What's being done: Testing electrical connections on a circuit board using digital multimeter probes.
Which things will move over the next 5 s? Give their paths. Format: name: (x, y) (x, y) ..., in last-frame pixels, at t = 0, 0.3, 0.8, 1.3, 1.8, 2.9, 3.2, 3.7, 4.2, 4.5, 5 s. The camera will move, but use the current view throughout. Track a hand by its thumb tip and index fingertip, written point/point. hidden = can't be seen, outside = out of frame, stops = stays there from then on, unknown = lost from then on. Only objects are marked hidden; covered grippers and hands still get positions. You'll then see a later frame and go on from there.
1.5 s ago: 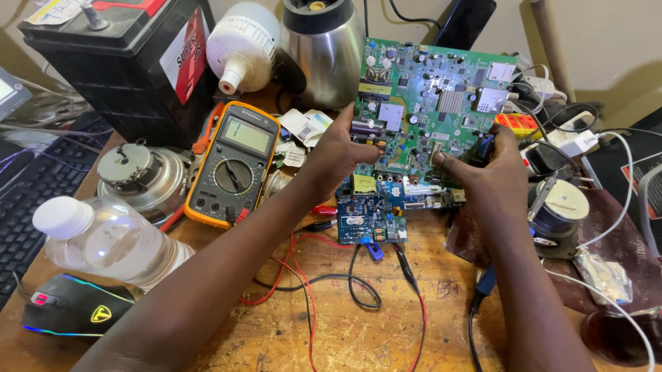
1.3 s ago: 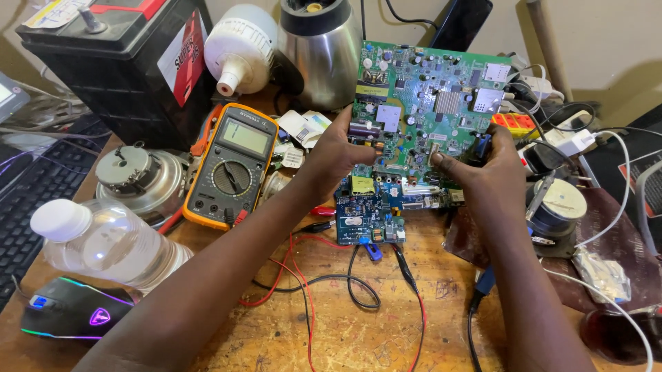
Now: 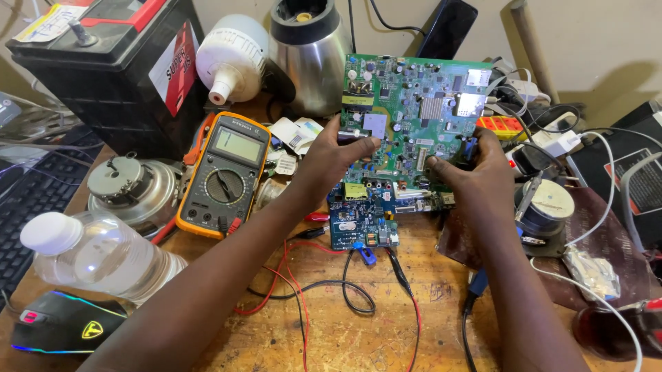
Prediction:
large green circuit board: (413, 120) (406, 120) (403, 120) (405, 119) (436, 94) (396, 155) (396, 156) (388, 160) stops
red test probe clip: (318, 217) (318, 217) (318, 217) (318, 217) (318, 217) (318, 217) (318, 217) (340, 184) (365, 149) (437, 143) (449, 132)
black test probe clip: (311, 232) (311, 232) (311, 232) (311, 232) (311, 232) (311, 232) (311, 232) (329, 192) (350, 146) (370, 147) (368, 145)
left hand: (369, 144)/(358, 116) (376, 139)/(359, 112) (373, 141)/(355, 107) (372, 147)/(362, 116) (344, 99)/(350, 113) (324, 132)/(334, 126) (304, 191)/(302, 197) (313, 241)/(322, 228) (364, 162)/(363, 149) (369, 147)/(379, 137) (378, 150)/(381, 142)
right hand: (423, 153)/(465, 128) (421, 157)/(455, 126) (433, 157)/(460, 127) (433, 156)/(458, 127) (457, 148)/(475, 129) (445, 163)/(446, 134) (451, 159)/(442, 149) (428, 160)/(410, 149) (364, 179)/(360, 130) (437, 146)/(425, 129) (446, 152)/(438, 117)

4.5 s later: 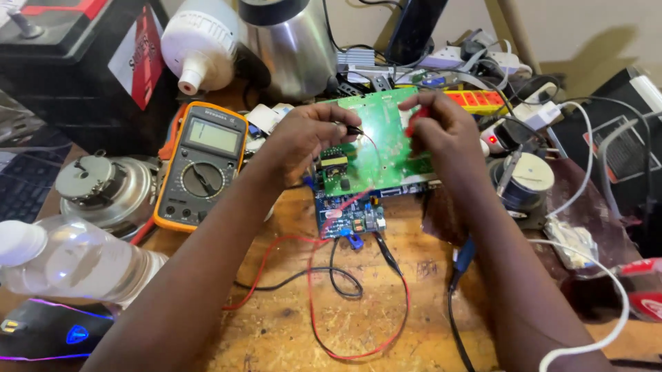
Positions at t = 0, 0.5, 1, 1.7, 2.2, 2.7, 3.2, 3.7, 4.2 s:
red test probe clip: (416, 122) (427, 110) (407, 113) (384, 135) (381, 137) (396, 127) (427, 134) hidden hidden
left hand: (348, 129)/(357, 119) (357, 132)/(360, 124) (345, 132)/(350, 121) (348, 138)/(352, 132) (348, 138)/(355, 135) (348, 138)/(355, 135) (352, 142)/(356, 135) (355, 142)/(361, 136) (348, 139)/(360, 133)
right hand: (415, 125)/(403, 108) (425, 130)/(416, 95) (401, 116)/(398, 110) (379, 141)/(376, 127) (380, 143)/(375, 133) (390, 132)/(385, 121) (429, 119)/(420, 112) (427, 125)/(424, 105) (434, 109)/(431, 84)

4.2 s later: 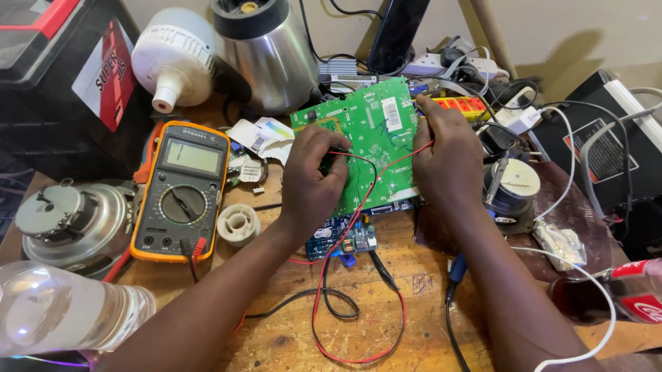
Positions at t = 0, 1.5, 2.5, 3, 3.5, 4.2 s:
large green circuit board: (362, 145) (363, 156) (357, 161) stops
black test probe clip: (331, 154) (344, 158) (341, 142) (344, 143) stops
left hand: (338, 154)/(350, 148) (346, 164)/(357, 152) (347, 148)/(353, 135) (348, 151)/(358, 139) stops
right hand: (423, 120)/(418, 94) (420, 130)/(406, 120) (380, 150)/(370, 136) stops

